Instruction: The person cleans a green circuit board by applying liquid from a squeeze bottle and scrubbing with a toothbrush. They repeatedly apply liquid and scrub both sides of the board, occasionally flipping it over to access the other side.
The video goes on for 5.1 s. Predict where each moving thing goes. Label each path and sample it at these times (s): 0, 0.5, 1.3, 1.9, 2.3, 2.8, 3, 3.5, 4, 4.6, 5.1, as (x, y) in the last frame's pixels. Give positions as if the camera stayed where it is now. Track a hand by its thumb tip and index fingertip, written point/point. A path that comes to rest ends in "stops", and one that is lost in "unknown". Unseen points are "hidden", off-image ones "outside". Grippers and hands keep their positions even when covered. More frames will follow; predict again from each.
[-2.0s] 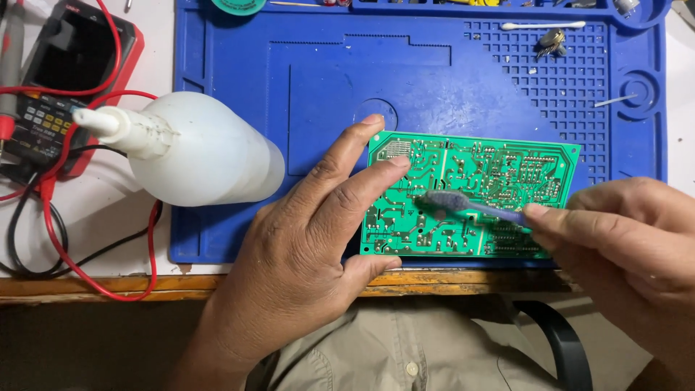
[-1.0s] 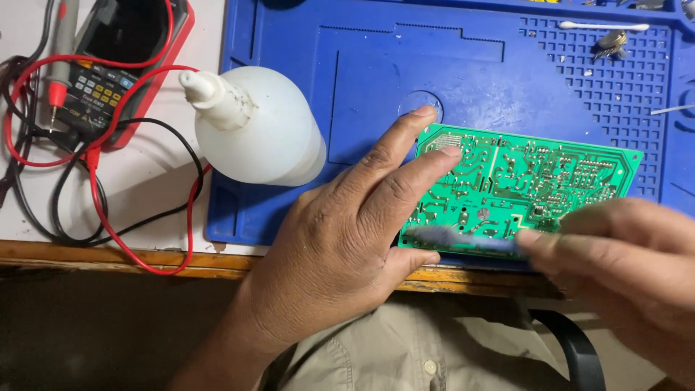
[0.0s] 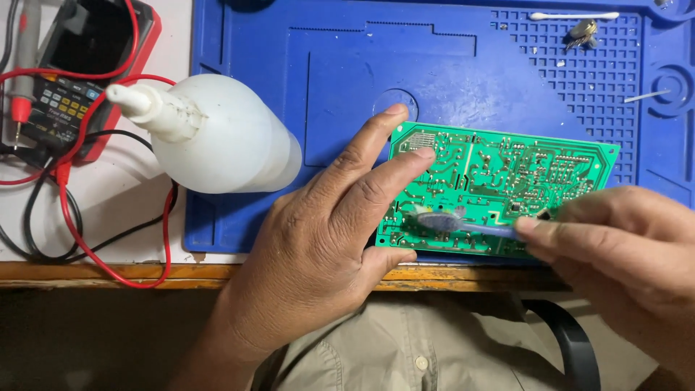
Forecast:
purple toothbrush: (513, 232) (530, 261) (524, 244) (559, 234) (567, 229) (558, 230) (564, 224) (587, 187) (577, 174) (555, 189) (529, 175)
translucent white squeeze bottle: (221, 135) (221, 135) (221, 135) (221, 135) (221, 135) (221, 135) (221, 135) (221, 135) (348, 179) (328, 177) (331, 169)
left hand: (402, 259)/(418, 154) (407, 262)/(419, 151) (413, 263)/(421, 153) (412, 264)/(421, 150) (414, 262)/(421, 145) (417, 261)/(418, 139) (409, 275)/(410, 139) (304, 196)/(151, 103) (352, 156)/(376, 138) (317, 150)/(346, 137) (323, 139)/(356, 129)
right hand: (544, 244)/(536, 217) (562, 273)/(559, 253) (560, 258)/(546, 236) (586, 248)/(572, 222) (588, 257)/(565, 232) (580, 243)/(569, 218) (588, 239)/(573, 209) (616, 212)/(598, 174) (610, 195)/(592, 163) (588, 199)/(577, 169) (560, 179)/(553, 153)

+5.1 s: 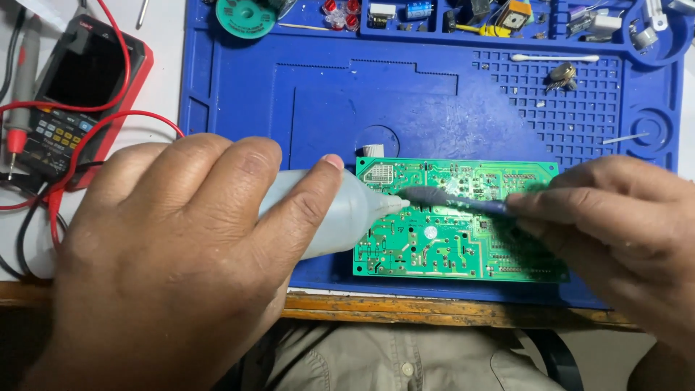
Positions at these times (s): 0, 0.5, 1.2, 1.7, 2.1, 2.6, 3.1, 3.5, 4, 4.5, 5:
purple toothbrush: (504, 209) (543, 218) (542, 230) (542, 222) (517, 199) (532, 160) (518, 161) (553, 133) (535, 189) (574, 141) (526, 191)
translucent white squeeze bottle: (295, 214) (320, 223) (155, 151) (158, 189) stops
left hand: (293, 179)/(324, 171) (337, 187)/(355, 178) (228, 181)/(94, 114) (407, 343)/(344, 251) (423, 295)/(376, 153) (424, 292)/(380, 156) (423, 292)/(380, 158) (424, 294)/(382, 159) (425, 292)/(383, 162) (427, 294)/(383, 163) (428, 292)/(390, 168)
right hand: (533, 214)/(527, 189) (576, 231)/(554, 200) (578, 244)/(561, 213) (574, 235)/(555, 207) (546, 206)/(523, 186) (550, 176)/(528, 163) (539, 170)/(520, 149) (582, 145)/(563, 123) (559, 197)/(540, 175) (587, 159)/(574, 141) (552, 199)/(534, 178)

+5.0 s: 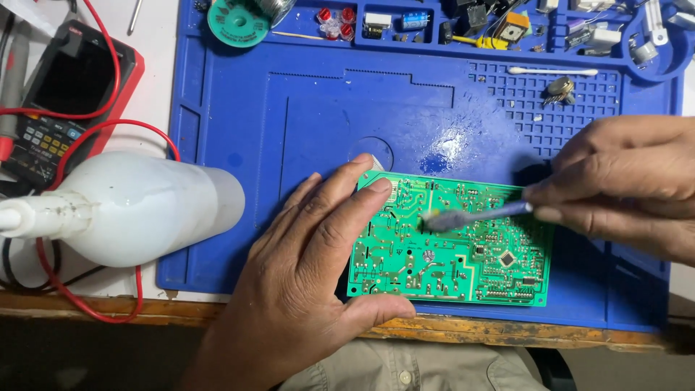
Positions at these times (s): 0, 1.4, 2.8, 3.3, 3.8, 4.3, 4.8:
purple toothbrush: (521, 207) (541, 213) (593, 176) (542, 207) (545, 195) (545, 188) (557, 184)
left hand: (420, 310)/(381, 187) (418, 314)/(390, 206) (422, 312)/(388, 204) (422, 313)/(387, 207) (421, 312)/(386, 211) (421, 312)/(390, 206) (421, 312)/(389, 205)
right hand: (547, 216)/(529, 195) (568, 223)/(548, 197) (613, 183)/(595, 156) (564, 222)/(548, 197) (570, 208)/(552, 178) (567, 200)/(552, 174) (578, 207)/(560, 178)

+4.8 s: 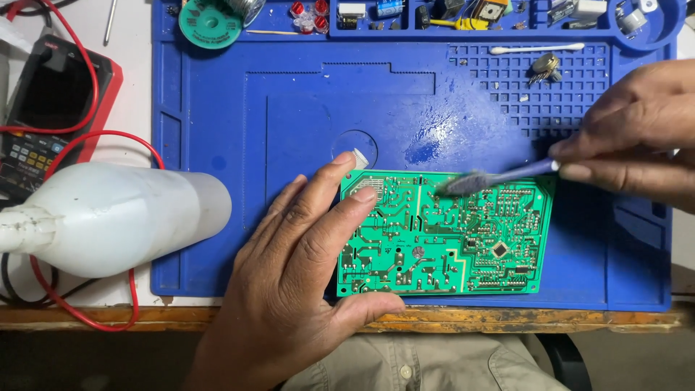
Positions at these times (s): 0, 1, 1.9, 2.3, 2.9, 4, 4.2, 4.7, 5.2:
purple toothbrush: (545, 166) (555, 170) (574, 169) (535, 203) (552, 206) (565, 183) (614, 152) (602, 74) (533, 133)
left hand: (411, 305)/(365, 199) (406, 306)/(366, 191) (406, 304)/(362, 188) (406, 302)/(362, 188) (406, 303)/(361, 188) (408, 304)/(364, 191) (406, 304)/(364, 191) (407, 306)/(365, 194) (417, 308)/(370, 219)
right hand: (568, 188)/(547, 159) (579, 174)/(567, 153) (589, 188)/(572, 168) (560, 197)/(548, 181) (576, 207)/(566, 192) (577, 190)/(566, 182) (630, 164)/(609, 140) (595, 101)/(594, 88) (563, 195)/(542, 157)

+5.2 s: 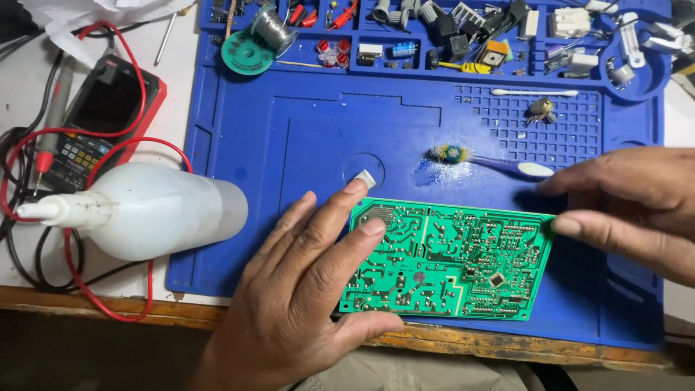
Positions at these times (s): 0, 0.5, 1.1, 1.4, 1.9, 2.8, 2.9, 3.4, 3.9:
green and white circuit board: (445, 262) (448, 261) (456, 259) (459, 270) (471, 362) (439, 353) (440, 350) (442, 351) (450, 361)
left hand: (413, 320)/(375, 229) (415, 325)/(373, 236) (354, 281)/(352, 242) (343, 268)/(346, 248) outside outside outside outside outside
right hand: (559, 225)/(540, 188) (553, 239)/(540, 226) (582, 242)/(576, 235) (601, 258)/(579, 242) outside/(593, 363) outside/(533, 386) outside/(534, 385) outside/(545, 384) outside

